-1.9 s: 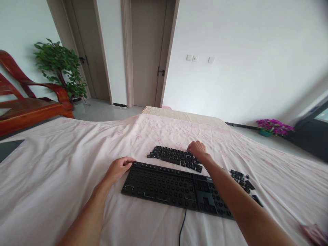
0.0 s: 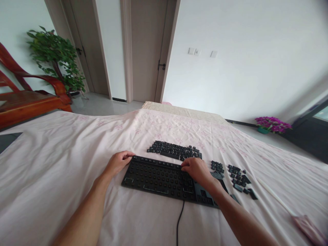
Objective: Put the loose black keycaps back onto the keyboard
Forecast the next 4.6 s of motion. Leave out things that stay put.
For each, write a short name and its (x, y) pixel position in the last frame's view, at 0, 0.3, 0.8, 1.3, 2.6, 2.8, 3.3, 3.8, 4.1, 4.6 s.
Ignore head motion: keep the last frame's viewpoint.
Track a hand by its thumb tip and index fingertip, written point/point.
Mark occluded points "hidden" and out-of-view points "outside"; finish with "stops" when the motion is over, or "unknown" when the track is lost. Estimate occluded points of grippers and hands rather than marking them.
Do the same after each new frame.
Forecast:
black keycap: hidden hidden hidden (191, 146) (187, 166) (186, 167) (186, 167) hidden hidden hidden
right hand: (184, 167)/(182, 166) (185, 168)/(183, 170) (188, 165)/(184, 167) (192, 145)/(192, 145) (190, 165)/(188, 168) (189, 167)/(188, 171) (189, 170)/(188, 173) (193, 169)/(187, 168) (200, 145)/(198, 144) (197, 146)/(195, 145)

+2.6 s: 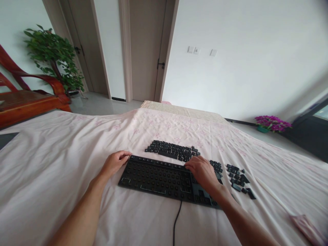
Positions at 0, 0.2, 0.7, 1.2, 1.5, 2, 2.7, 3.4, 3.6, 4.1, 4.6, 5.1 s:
black keycap: hidden hidden hidden (193, 147) (193, 147) (194, 147) (193, 147) (188, 168) (188, 168) hidden hidden hidden
right hand: (187, 165)/(185, 168) (187, 167)/(185, 170) (187, 170)/(186, 173) (190, 168)/(184, 168) (199, 145)/(197, 144) (195, 146)/(194, 145) (195, 145)/(194, 146) (191, 168)/(190, 171) (190, 169)/(189, 171) (192, 176)/(186, 175) (211, 170)/(206, 169) (235, 170)/(231, 168)

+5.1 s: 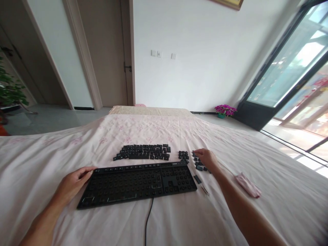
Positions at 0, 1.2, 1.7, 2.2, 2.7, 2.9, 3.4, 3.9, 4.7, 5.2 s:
black keycap: hidden (177, 151) (167, 161) (158, 165) (157, 165) (159, 164) (157, 164) hidden hidden hidden
right hand: (196, 153)/(194, 152) (179, 151)/(177, 150) (170, 162)/(167, 161) (160, 164)/(158, 167) (159, 164)/(159, 169) (161, 163)/(159, 166) (159, 164)/(159, 168) (163, 170)/(158, 169) (187, 151)/(183, 152) (182, 149)/(181, 150)

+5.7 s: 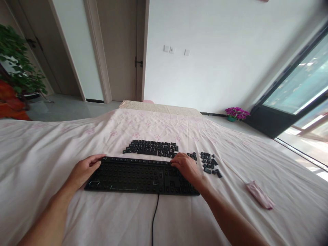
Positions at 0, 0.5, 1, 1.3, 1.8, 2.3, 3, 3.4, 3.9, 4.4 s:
black keycap: hidden hidden hidden hidden hidden hidden (195, 154) (194, 151) (181, 158) (174, 162)
right hand: (174, 163)/(171, 163) (174, 165)/(169, 164) (172, 164)/(170, 164) (173, 163)/(171, 163) (172, 162)/(171, 165) (173, 171)/(168, 167) (199, 153)/(196, 152) (196, 151)/(194, 151) (183, 157)/(181, 158) (176, 162)/(175, 166)

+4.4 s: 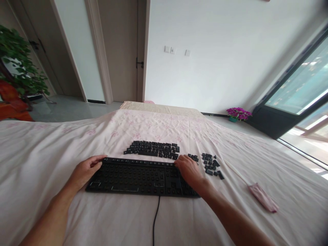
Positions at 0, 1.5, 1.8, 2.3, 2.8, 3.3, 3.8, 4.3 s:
right hand: (177, 164)/(176, 167) (178, 167)/(175, 169) (178, 165)/(174, 167) (177, 165)/(175, 165) (178, 167)/(176, 169) (189, 158)/(184, 157) (193, 153)/(189, 154) (190, 153)/(189, 152)

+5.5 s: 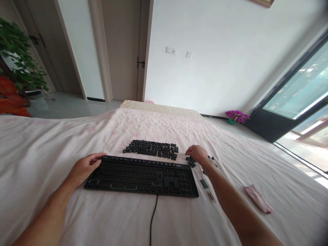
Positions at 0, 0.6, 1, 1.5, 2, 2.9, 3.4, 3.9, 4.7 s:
black keycap: (187, 154) (182, 155) (166, 170) (166, 171) hidden hidden hidden hidden hidden
black keycap: hidden hidden hidden hidden hidden (191, 158) (190, 156) (189, 153) (173, 168)
right hand: (189, 154)/(188, 153) (183, 155)/(181, 154) (167, 169)/(166, 169) (168, 170)/(166, 171) (169, 173)/(167, 174) (195, 156)/(192, 156) (191, 156)/(190, 156) (191, 155)/(190, 157) (174, 166)/(172, 166)

